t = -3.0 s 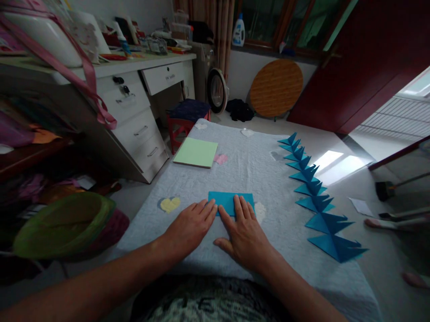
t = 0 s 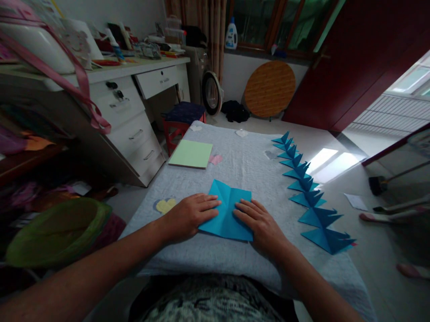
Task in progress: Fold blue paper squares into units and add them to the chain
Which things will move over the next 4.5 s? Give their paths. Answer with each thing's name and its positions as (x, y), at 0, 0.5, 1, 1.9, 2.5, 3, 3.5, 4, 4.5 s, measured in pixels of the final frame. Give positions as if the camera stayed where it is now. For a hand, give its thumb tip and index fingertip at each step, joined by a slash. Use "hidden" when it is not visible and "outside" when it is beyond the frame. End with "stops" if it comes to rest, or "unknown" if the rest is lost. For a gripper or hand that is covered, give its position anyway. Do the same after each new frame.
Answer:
blue paper square: (227, 210) (230, 199) (230, 204) stops
left hand: (205, 219)/(218, 217) (215, 204)/(215, 204) (217, 209)/(216, 208) (212, 205)/(215, 201) stops
right hand: (248, 225)/(232, 214) (246, 210)/(241, 213) (247, 206)/(249, 210) (249, 203)/(247, 206) stops

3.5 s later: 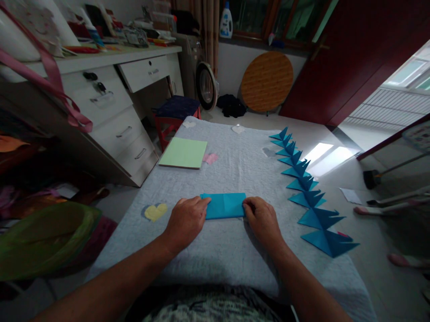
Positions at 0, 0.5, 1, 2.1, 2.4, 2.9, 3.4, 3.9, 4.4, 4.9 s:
left hand: (205, 206)/(210, 200) (204, 207)/(210, 201) (205, 206)/(210, 201) (204, 207)/(209, 202) (205, 206)/(209, 201) (202, 207)/(207, 199) (208, 210)/(209, 206) (212, 221)/(220, 214) (209, 216)/(219, 207) (207, 212)/(215, 203)
right hand: (247, 205)/(242, 207) (247, 205)/(242, 206) (247, 205)/(242, 207) (231, 213)/(222, 200) (231, 210)/(224, 204) (217, 215)/(223, 201) (219, 211)/(223, 199) (223, 208)/(223, 201) (223, 210)/(219, 208) (223, 211)/(219, 208)

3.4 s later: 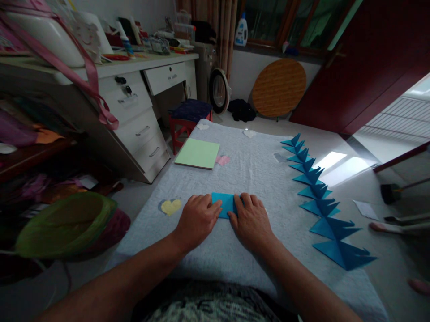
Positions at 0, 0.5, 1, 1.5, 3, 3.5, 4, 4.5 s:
left hand: (220, 209)/(220, 206) (224, 220)/(231, 214) (220, 216)/(230, 208) (218, 212)/(226, 203) (223, 233)/(227, 204) (232, 241)/(236, 215) (227, 245)/(230, 218) (212, 239)/(212, 218)
right hand: (230, 212)/(233, 201) (234, 209)/(234, 202) (234, 211)/(229, 209) (233, 212)/(229, 209) (232, 210)/(232, 205) (237, 211)/(229, 193) (252, 211)/(243, 194) (267, 213)/(261, 193)

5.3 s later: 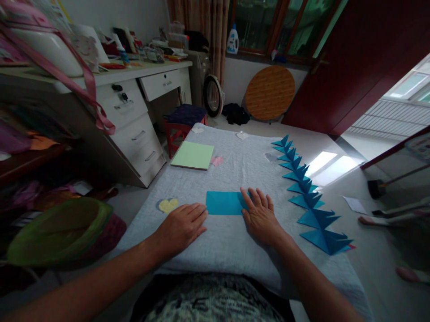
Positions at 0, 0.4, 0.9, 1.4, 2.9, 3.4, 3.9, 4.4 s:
blue paper square: (228, 203) (228, 203) (231, 205) (229, 206) (231, 196) (229, 187) (229, 189) (231, 190)
left hand: (203, 225)/(208, 216) (212, 220)/(214, 196) (224, 221)/(227, 195) (224, 221)/(228, 192) (227, 213)/(226, 194) (220, 200)/(221, 203) (219, 205)/(228, 198) (221, 203)/(229, 201)
right hand: (246, 209)/(241, 190) (254, 203)/(251, 185) (241, 201)/(239, 196) (239, 202)/(236, 196) (249, 197)/(243, 195) (254, 192)/(248, 186) (255, 191)/(253, 183) (252, 193)/(248, 188)

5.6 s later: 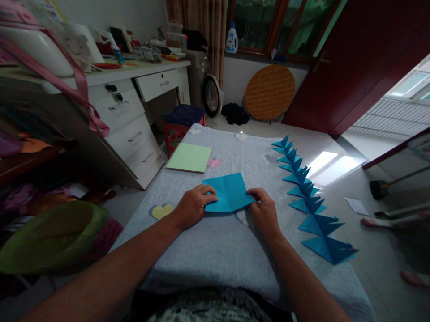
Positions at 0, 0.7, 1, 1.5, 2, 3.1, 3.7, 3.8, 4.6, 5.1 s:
blue paper square: (227, 194) (220, 187) (221, 192) stops
left hand: (208, 200)/(219, 202) (216, 202)/(214, 207) (212, 212)/(221, 210) (215, 214)/(216, 216) (219, 212)/(216, 214) (213, 198)/(209, 201) stops
right hand: (252, 201)/(246, 194) (246, 202)/(240, 186) (248, 200)/(239, 194) (248, 203)/(239, 197) (240, 205)/(234, 205) (245, 200)/(244, 204) stops

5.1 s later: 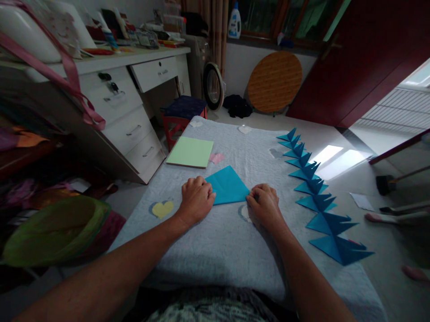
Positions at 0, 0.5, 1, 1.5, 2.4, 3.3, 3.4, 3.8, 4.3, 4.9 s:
left hand: (213, 193)/(210, 197) (213, 193)/(210, 193) (217, 196)/(222, 197) (231, 224)/(232, 200) (236, 235)/(233, 203) (235, 234)/(237, 205) (235, 234)/(237, 206) (235, 234)/(238, 204) (233, 229)/(234, 204) (232, 229)/(234, 205)
right hand: (250, 196)/(250, 201) (249, 197)/(250, 201) (250, 197)/(250, 201) (250, 196)/(250, 201) (250, 197)/(250, 201) (265, 198)/(259, 194) (261, 198)/(257, 193) (240, 197)/(251, 183) (253, 197)/(258, 179) (244, 209)/(231, 205)

